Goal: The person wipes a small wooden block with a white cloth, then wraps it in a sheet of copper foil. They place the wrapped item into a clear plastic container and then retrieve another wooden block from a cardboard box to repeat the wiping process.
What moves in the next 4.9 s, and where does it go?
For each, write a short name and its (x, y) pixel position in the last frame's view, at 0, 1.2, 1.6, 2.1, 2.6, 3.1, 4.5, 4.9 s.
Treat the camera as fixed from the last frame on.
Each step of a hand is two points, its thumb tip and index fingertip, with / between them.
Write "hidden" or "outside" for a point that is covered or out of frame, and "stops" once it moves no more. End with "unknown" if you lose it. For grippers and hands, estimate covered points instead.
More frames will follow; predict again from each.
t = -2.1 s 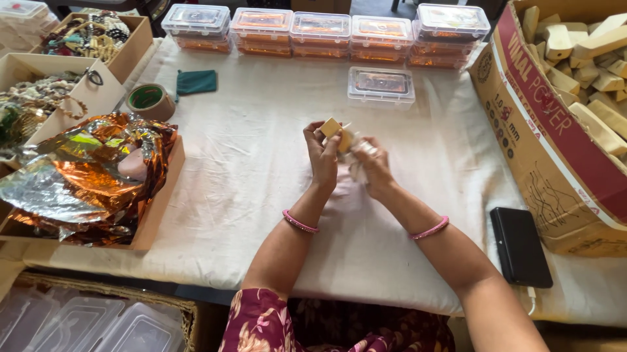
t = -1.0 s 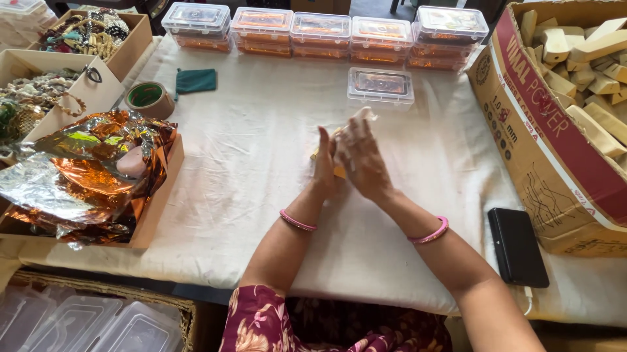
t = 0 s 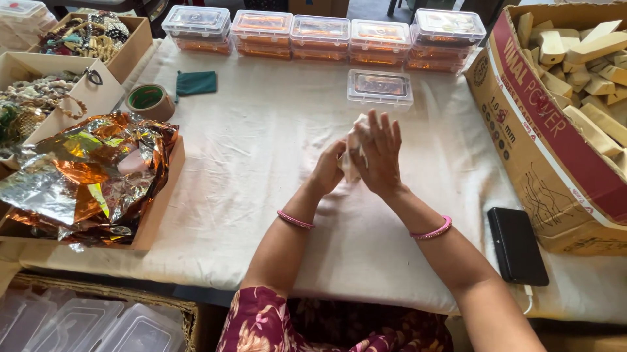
white cloth: (354, 147) (348, 151) (362, 133) (357, 141) (353, 149) (353, 150) (350, 154) (346, 155)
left hand: (343, 138)/(362, 133) (315, 128)/(344, 122) (327, 127)/(354, 132) (323, 126)/(353, 130) (322, 128)/(353, 133) (319, 127)/(349, 133) (320, 126)/(350, 132) (315, 127)/(349, 130)
right hand: (349, 152)/(353, 129) (340, 168)/(336, 164) (347, 156)/(347, 144) (345, 156)/(347, 141) (344, 163)/(338, 152) (339, 167)/(332, 156) (335, 166)/(331, 153) (332, 167)/(328, 153)

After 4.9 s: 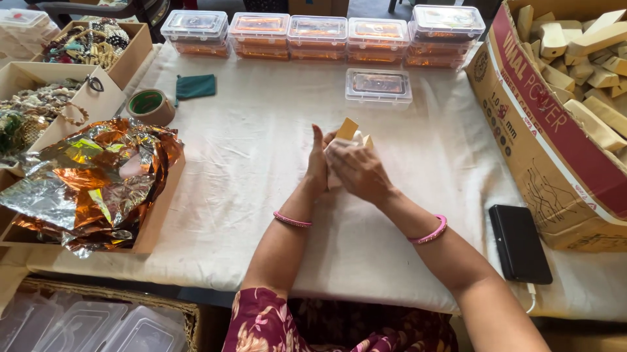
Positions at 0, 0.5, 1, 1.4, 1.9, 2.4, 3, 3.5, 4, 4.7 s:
white cloth: (344, 154) (360, 137) (349, 141) (358, 133) (362, 133) (356, 135) (351, 142) (349, 132) (336, 150) (365, 137)
small wooden block: (344, 135) (343, 140) (341, 136) (339, 152) (343, 144) (341, 151) (342, 133) (335, 132) (329, 133) (338, 142)
left hand: (313, 125)/(347, 128) (316, 128)/(350, 131) (333, 131)/(351, 128) (333, 131)/(351, 130) (322, 131)/(350, 125) (325, 131)/(352, 121) (328, 131)/(341, 123) (318, 128)/(342, 134) (318, 132)/(333, 131) (365, 165)/(357, 151)
right hand: (330, 166)/(327, 152) (337, 158)/(334, 144) (353, 144)/(355, 124) (349, 151)/(346, 136) (359, 143)/(354, 127) (358, 146)/(350, 131) (350, 161)/(337, 152) (342, 167)/(327, 157) (340, 164)/(322, 155) (377, 145)/(366, 134)

